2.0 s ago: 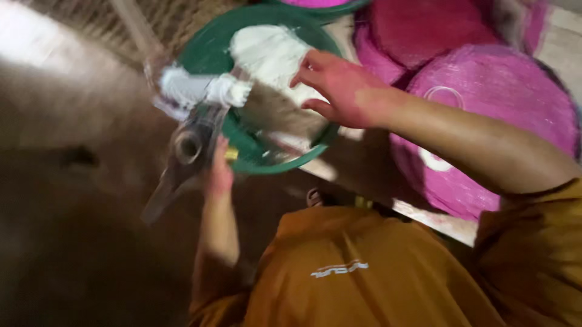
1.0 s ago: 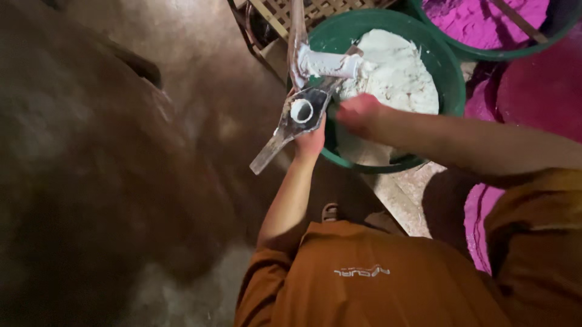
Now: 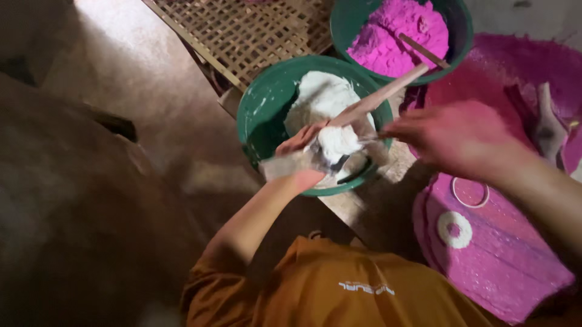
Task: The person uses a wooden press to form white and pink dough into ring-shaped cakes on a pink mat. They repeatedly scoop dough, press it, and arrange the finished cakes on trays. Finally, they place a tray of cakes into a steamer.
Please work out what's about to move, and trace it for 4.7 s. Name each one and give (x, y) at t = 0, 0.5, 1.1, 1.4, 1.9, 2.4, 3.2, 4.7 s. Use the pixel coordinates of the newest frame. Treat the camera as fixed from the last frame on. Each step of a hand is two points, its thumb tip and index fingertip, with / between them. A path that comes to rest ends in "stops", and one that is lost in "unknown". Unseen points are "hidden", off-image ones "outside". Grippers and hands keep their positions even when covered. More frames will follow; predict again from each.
wooden press base with brass tube: (323, 156) (318, 156) (310, 158) (309, 156) (308, 152) (290, 128) (247, 99) (531, 255)
wooden press plunger: (350, 114) (351, 112) (337, 112) (332, 115) (338, 105) (298, 72) (257, 50) (579, 303)
wooden spatula coated in white dough: (366, 138) (358, 153) (347, 148) (352, 160) (403, 149) (327, 152) (332, 159) (355, 117)
round pink mesh mat on tray: (500, 232) (500, 232) (500, 232) (500, 232) (500, 232) (500, 232) (500, 232) (455, 194)
left hand: (338, 153)/(329, 124) (327, 161)/(313, 127) (325, 153)/(315, 126) (323, 156)/(314, 132) (322, 148)/(317, 114) (299, 113)/(281, 92) (273, 110)/(272, 108) (417, 146)/(410, 122)
right hand: (414, 146)/(386, 134) (383, 162)/(380, 148) (391, 154)/(365, 137) (379, 166)/(354, 151) (358, 158)/(336, 137) (341, 164)/(331, 138) (347, 167)/(334, 152) (504, 319)/(498, 270)

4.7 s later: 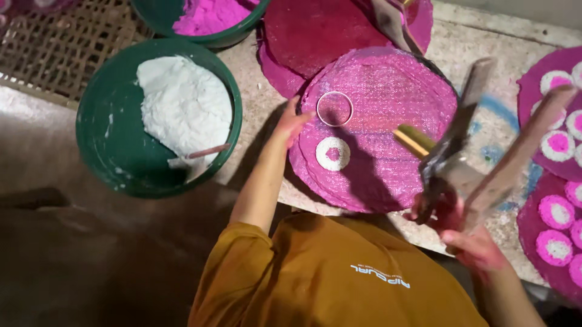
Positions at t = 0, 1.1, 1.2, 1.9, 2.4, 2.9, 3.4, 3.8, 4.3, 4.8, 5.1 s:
wooden press base with brass tube: (441, 162) (353, 174) (358, 167) (351, 152) (334, 141) (419, 150) (460, 148) (439, 145) (352, 121) (351, 117) (338, 104)
wooden press plunger: (496, 182) (389, 155) (391, 147) (372, 134) (356, 129) (459, 149) (507, 159) (480, 154) (374, 104) (368, 102) (355, 95)
thin white ring mold: (335, 109) (335, 109) (335, 109) (335, 109) (335, 109) (334, 138) (350, 104) (349, 107) (338, 115) stops
round pink mesh mat on tray: (375, 130) (388, 131) stops
left hand: (316, 111)/(301, 91) (297, 92)/(343, 69) (298, 90)/(338, 69) (290, 93)/(307, 90) (279, 75)/(295, 79) (343, 161)/(335, 111) (351, 131)/(346, 81) (343, 116)/(346, 88) (283, 44)/(305, 61) (291, 52)/(304, 68) (282, 34)/(295, 54)
right hand: (446, 238)/(429, 188) (413, 179)/(384, 203) (416, 172)/(383, 187) (395, 147)/(403, 181) (377, 147)/(375, 163) (486, 173)/(444, 187) (530, 189)/(467, 195) (504, 185)/(451, 179) (395, 118)/(402, 151) (384, 113)/(397, 136) (372, 111)/(376, 111)

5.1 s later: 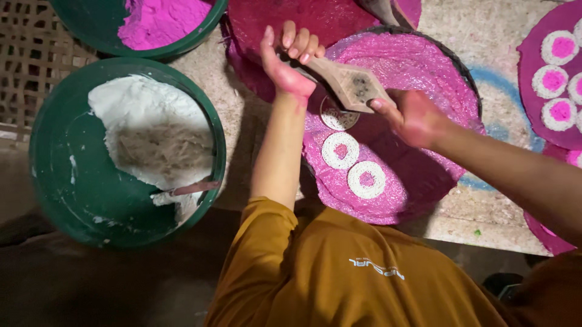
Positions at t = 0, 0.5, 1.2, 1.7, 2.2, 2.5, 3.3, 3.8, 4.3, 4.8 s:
wooden press base with brass tube: (336, 98) (363, 90) (467, 102) (486, 115) (487, 118) (481, 119) (486, 120) (421, 161) (343, 306) (141, 285)
wooden press plunger: (355, 86) (381, 72) (497, 107) (513, 125) (514, 129) (507, 132) (511, 134) (454, 168) (382, 319) (303, 282)
thin white ring mold: (339, 112) (339, 112) (347, 105) (349, 104) (347, 103) (347, 103) (344, 97) (362, 96) stops
left hand: (268, 27)/(285, 47) (293, 28)/(313, 38) (353, 124)/(338, 80) (350, 121)/(362, 97) (348, 119)/(358, 99) (350, 118)/(360, 97) (351, 114)/(339, 67) (416, 175)/(434, 110) (334, 266)/(354, 257) (189, 302)/(204, 277)
right hand: (374, 102)/(378, 99) (401, 85)/(412, 91) (505, 141)/(463, 140) (518, 156)/(475, 154) (516, 159)/(473, 156) (513, 159)/(470, 156) (514, 163)/(473, 160) (445, 209)/(458, 188) (412, 323)/(417, 281) (327, 269)/(316, 242)

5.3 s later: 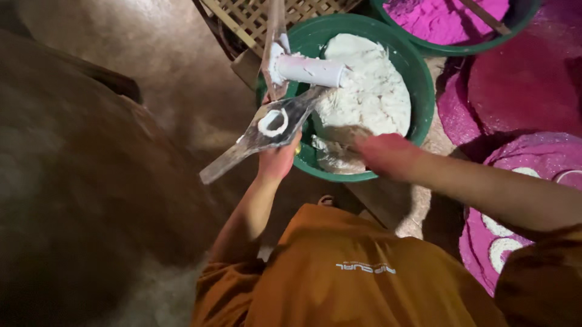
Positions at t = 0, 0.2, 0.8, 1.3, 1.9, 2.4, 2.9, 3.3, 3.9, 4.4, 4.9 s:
wooden press base with brass tube: (273, 124) (285, 119) (295, 105) (359, 141) (360, 151) (350, 127) (344, 119) (308, 92) (468, 234) (515, 250) outside
wooden press plunger: (280, 67) (285, 66) (301, 55) (395, 99) (410, 109) (371, 65) (346, 51) (342, 32) outside (566, 306) outside
wooden spatula coated in white dough: (344, 145) (340, 142) (379, 171) (390, 136) (463, 162) (375, 111) (375, 141) (378, 160) (410, 137) stops
round pink mesh mat on tray: (537, 213) (537, 213) (537, 213) (537, 213) (537, 213) (537, 213) (537, 213) (537, 213) (537, 213) (537, 213) (486, 222)
left hand: (298, 127)/(285, 105) (306, 111)/(282, 87) (305, 95)/(292, 68) (373, 149)/(370, 116) (371, 152)/(369, 122) (361, 114)/(339, 81) (358, 117)/(313, 67) (331, 108)/(332, 106) (456, 251)/(495, 239) (482, 278)/(526, 269) (488, 160)/(485, 139)
right hand: (350, 142)/(354, 151) (363, 149)/(362, 146) (423, 181)/(391, 165) (427, 150)/(405, 142) (414, 174)/(390, 149) (402, 153)/(390, 118) (388, 151)/(383, 125) (388, 161)/(383, 130) outside outside/(531, 287) outside

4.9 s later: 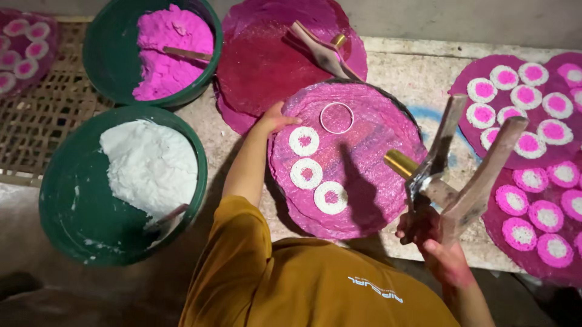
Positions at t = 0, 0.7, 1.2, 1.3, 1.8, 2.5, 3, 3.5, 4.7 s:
wooden press base with brass tube: (421, 183) (392, 155) (395, 159) (397, 158) (384, 151) (319, 172) (305, 170) (295, 157) (407, 147)
wooden press plunger: (464, 207) (438, 183) (438, 188) (438, 186) (427, 172) (336, 150) (324, 152) (314, 148) (440, 158)
thin white ring mold: (336, 117) (336, 117) (336, 117) (336, 117) (303, 155) (294, 167) (294, 167) (294, 167) (312, 142)
round pink mesh mat on tray: (346, 159) (344, 139) (338, 141) (337, 137) (340, 145) stops
left hand: (302, 122)/(293, 106) (306, 191)/(282, 151) (281, 166)/(253, 150) (283, 170)/(251, 148) (303, 180)/(305, 173) (250, 120)/(263, 114) (246, 123)/(256, 121) (235, 107)/(251, 110) (313, 170)/(312, 120)
right hand: (430, 246)/(411, 209) (400, 221)/(385, 190) (402, 223)/(391, 194) (401, 218)/(391, 192) (391, 214)/(382, 187) (367, 159)/(368, 188) (342, 162)/(357, 186) (333, 165)/(339, 177) (457, 179)/(414, 171)

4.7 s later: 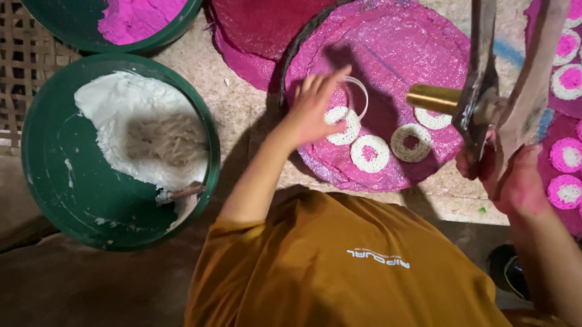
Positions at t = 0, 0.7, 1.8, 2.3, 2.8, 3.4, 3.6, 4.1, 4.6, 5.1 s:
wooden press base with brass tube: (471, 104) (371, 117) (320, 86) (373, 88) (480, 108) (404, 168) (371, 236) (303, 284) (211, 224) (186, 228)
wooden press plunger: (517, 120) (400, 102) (343, 73) (400, 78) (511, 113) (435, 168) (411, 259) (373, 308) (214, 207) (214, 207)
thin white ring mold: (346, 99) (333, 101) (333, 101) (333, 101) (354, 97) (381, 137) (381, 137) (381, 137) (381, 137) hidden
left hand: (345, 131)/(346, 69) (321, 48)/(342, 24) (250, 29)/(266, 44) (305, 47)/(329, 41) (366, 115)/(347, 60) (403, 181)/(411, 141) (383, 247)/(398, 219) (285, 255)/(292, 231) (238, 243)/(249, 228) (214, 238)/(210, 229)
right hand: (542, 149)/(473, 135) (433, 124)/(417, 154) (360, 88)/(375, 95) (430, 90)/(433, 99) (530, 136)/(484, 135) (452, 209)/(463, 182) (439, 260)/(449, 213) (407, 323)/(399, 286) (235, 174)/(191, 179) (219, 209)/(172, 235)

